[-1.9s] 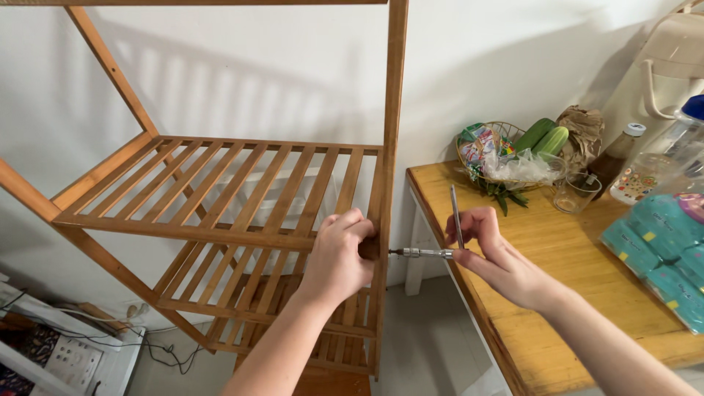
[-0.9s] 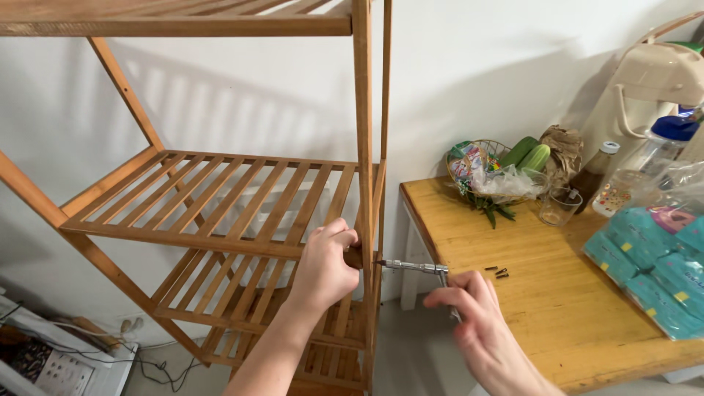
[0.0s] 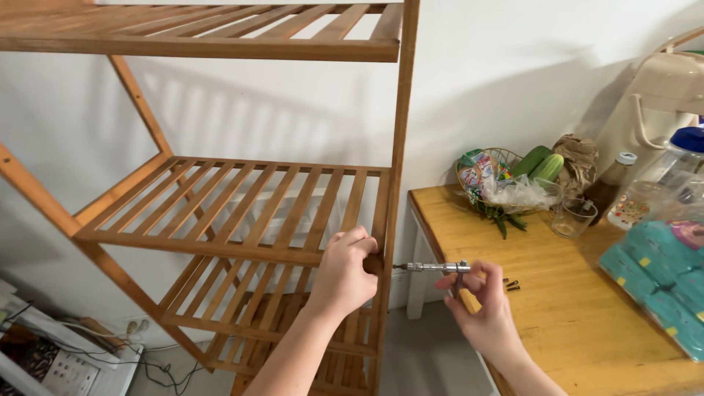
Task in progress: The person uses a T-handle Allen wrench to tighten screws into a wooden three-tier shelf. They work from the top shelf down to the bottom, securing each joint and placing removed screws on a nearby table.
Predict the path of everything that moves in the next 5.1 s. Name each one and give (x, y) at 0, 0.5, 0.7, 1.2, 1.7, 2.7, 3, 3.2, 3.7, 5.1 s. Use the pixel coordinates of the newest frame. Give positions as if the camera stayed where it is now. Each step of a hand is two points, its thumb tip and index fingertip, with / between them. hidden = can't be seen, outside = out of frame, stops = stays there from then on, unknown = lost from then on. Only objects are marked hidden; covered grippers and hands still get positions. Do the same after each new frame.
left hand: (367, 267)/(375, 251) (369, 266)/(371, 255) (372, 265)/(371, 253) (364, 264)/(369, 257) (366, 263)/(367, 256) (359, 265)/(366, 253) (361, 265)/(367, 254) (360, 267)/(368, 256) (377, 279)/(375, 252) (388, 269)/(390, 258)
right hand: (450, 297)/(465, 282) (452, 274)/(449, 254) (461, 254)/(446, 256) (446, 271)/(465, 222) (446, 318)/(436, 299) (469, 260)/(444, 286) (450, 273)/(454, 228) (448, 278)/(449, 242) (479, 283)/(456, 264) (457, 256)/(451, 241)

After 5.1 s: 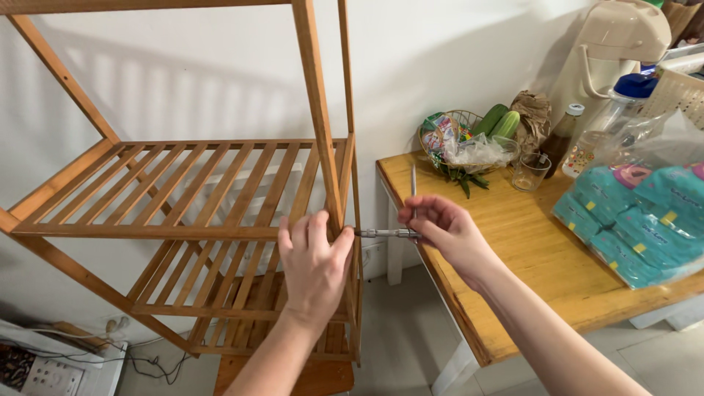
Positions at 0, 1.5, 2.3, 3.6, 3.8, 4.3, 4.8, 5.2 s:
metal T-handle wrench: (400, 232) (404, 232) (386, 236) (404, 232) (403, 235) (400, 228) (404, 233) (405, 240)
left hand: (347, 238)/(347, 227) (348, 240)/(347, 235) (351, 238)/(346, 236) (345, 233)/(347, 237) (345, 233)/(344, 240) (355, 239)/(345, 245) (356, 238)/(350, 244) (349, 235)/(347, 234)
right hand: (414, 219)/(408, 205) (419, 230)/(414, 219) (424, 261)/(416, 263) (417, 223)/(407, 207) (423, 221)/(418, 206) (424, 250)/(411, 247) (419, 256)/(421, 253) (421, 249)/(417, 236)

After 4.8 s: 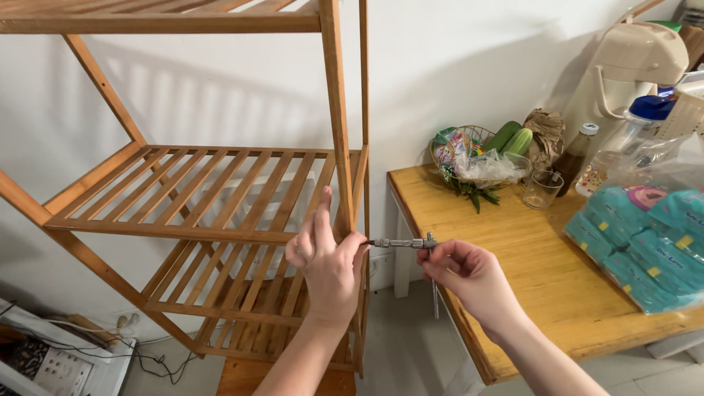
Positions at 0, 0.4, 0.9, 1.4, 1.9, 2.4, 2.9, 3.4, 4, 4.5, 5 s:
metal T-handle wrench: (416, 243) (417, 250) (417, 249) (412, 256) (405, 249) (440, 249) (500, 272) (525, 283) (523, 280) (517, 288) (555, 288)
small dark screw: (366, 242) (366, 242) (366, 242) (370, 247) (407, 259) (439, 270) (465, 279) (497, 283) (491, 285) (495, 288) (492, 275)
left hand: (369, 245)/(363, 251) (363, 242)/(360, 241) (358, 245)/(358, 255) (362, 239)/(356, 257) (360, 243)/(361, 248) (379, 253)/(384, 253) (464, 283)/(457, 280) (493, 287)/(492, 284) (490, 289)/(487, 285) (492, 292)/(492, 289) (492, 286)/(489, 284)
right hand: (431, 266)/(433, 263) (432, 259)/(429, 246) (438, 236)/(438, 214) (430, 253)/(429, 230) (433, 261)/(418, 250) (455, 254)/(450, 238) (512, 272)/(505, 257) (537, 283)/(531, 271) (533, 280)/(527, 268) (524, 279)/(523, 282) (561, 279)/(567, 288)

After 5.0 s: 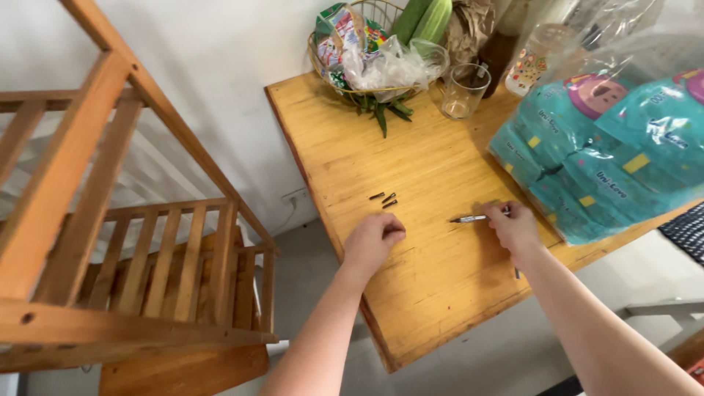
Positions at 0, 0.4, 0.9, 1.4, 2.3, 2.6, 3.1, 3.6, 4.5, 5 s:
metal T-handle wrench: (480, 218) (451, 219) (398, 217) (281, 209) (251, 241) (273, 259) (268, 258) (250, 238) (211, 255) (221, 256)
wooden slatted shelf rack: (28, 192) (28, 192) (28, 192) (28, 192) (28, 192) (28, 192) outside outside outside outside
small dark screw: (398, 222) (392, 211) (361, 219) stops
left hand: (400, 234)/(398, 231) (396, 217)/(396, 205) (219, 206)/(222, 187) outside outside outside outside unknown
right hand: (486, 208)/(493, 216) (455, 208)/(460, 216) (406, 211)/(404, 220) (300, 204)/(297, 211) (261, 235)/(257, 252) (269, 239)/(266, 250) (250, 246)/(247, 260) (228, 235)/(233, 242) (195, 254)/(206, 255) (208, 257)/(219, 255)

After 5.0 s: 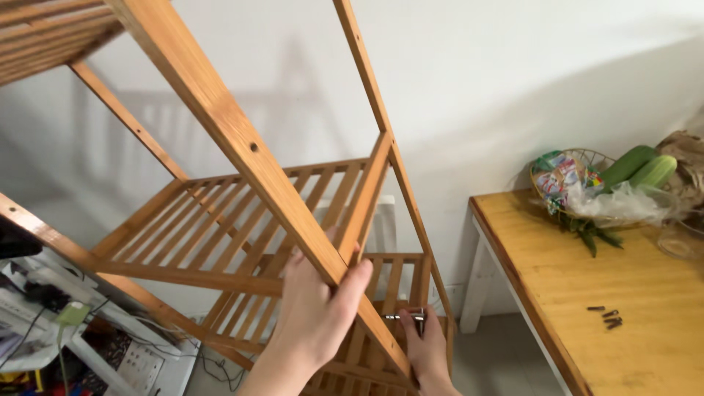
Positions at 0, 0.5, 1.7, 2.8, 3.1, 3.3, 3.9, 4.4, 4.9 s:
metal T-handle wrench: (411, 317) (416, 330) (425, 352) (401, 337) (412, 334) (443, 315) (465, 304) (468, 298) (467, 291)
wooden slatted shelf rack: (248, 229) (250, 234) (253, 242) (248, 232) (248, 234) (251, 238) (267, 218) (282, 230) (285, 233)
left hand: (364, 264)/(356, 271) (374, 296)/(367, 271) (393, 333)/(386, 318) (355, 300)/(333, 253) (357, 303)/(355, 279) (352, 303)/(349, 278) (378, 275)/(381, 262) (408, 331)/(406, 293) (428, 319)/(403, 284)
right hand: (404, 314)/(408, 316) (408, 326)/(411, 329) (405, 348)/(407, 342) (391, 336)/(393, 340) (402, 332)/(403, 335) (439, 313)/(437, 315) (462, 297)/(460, 304) (465, 292)/(464, 295) (466, 286)/(464, 290)

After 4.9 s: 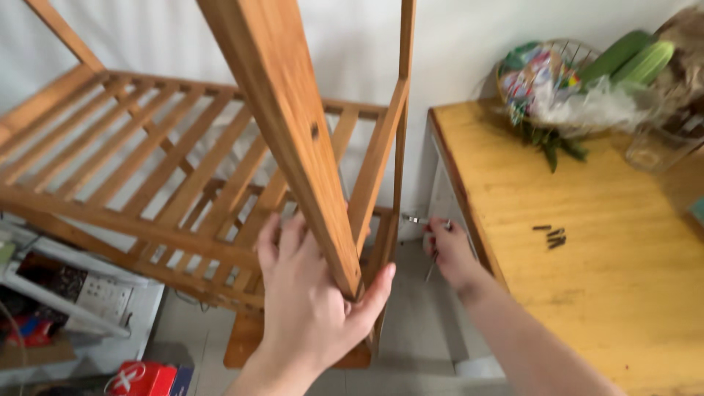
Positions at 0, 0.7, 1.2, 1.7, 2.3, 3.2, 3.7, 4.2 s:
metal T-handle wrench: (436, 223) (428, 212) (421, 213) (422, 216) (420, 221) (423, 226) (422, 215) (419, 217)
wooden slatted shelf rack: (187, 165) (230, 159) (241, 211) (260, 222) (277, 220) (261, 215) (275, 235) (285, 245)
left hand: (390, 268)/(358, 228) (330, 279)/(331, 262) (393, 223)/(387, 209) (398, 219)/(389, 208) (396, 236)/(396, 225) (393, 233)/(397, 216) (391, 236)/(393, 222) (388, 236)/(390, 220)
right hand: (435, 219)/(433, 223) (430, 208)/(426, 213) (429, 206)/(426, 212) (425, 210)/(424, 213) (424, 214)/(418, 218) (427, 220)/(422, 223) (426, 209)/(422, 212) (423, 212)/(419, 215)

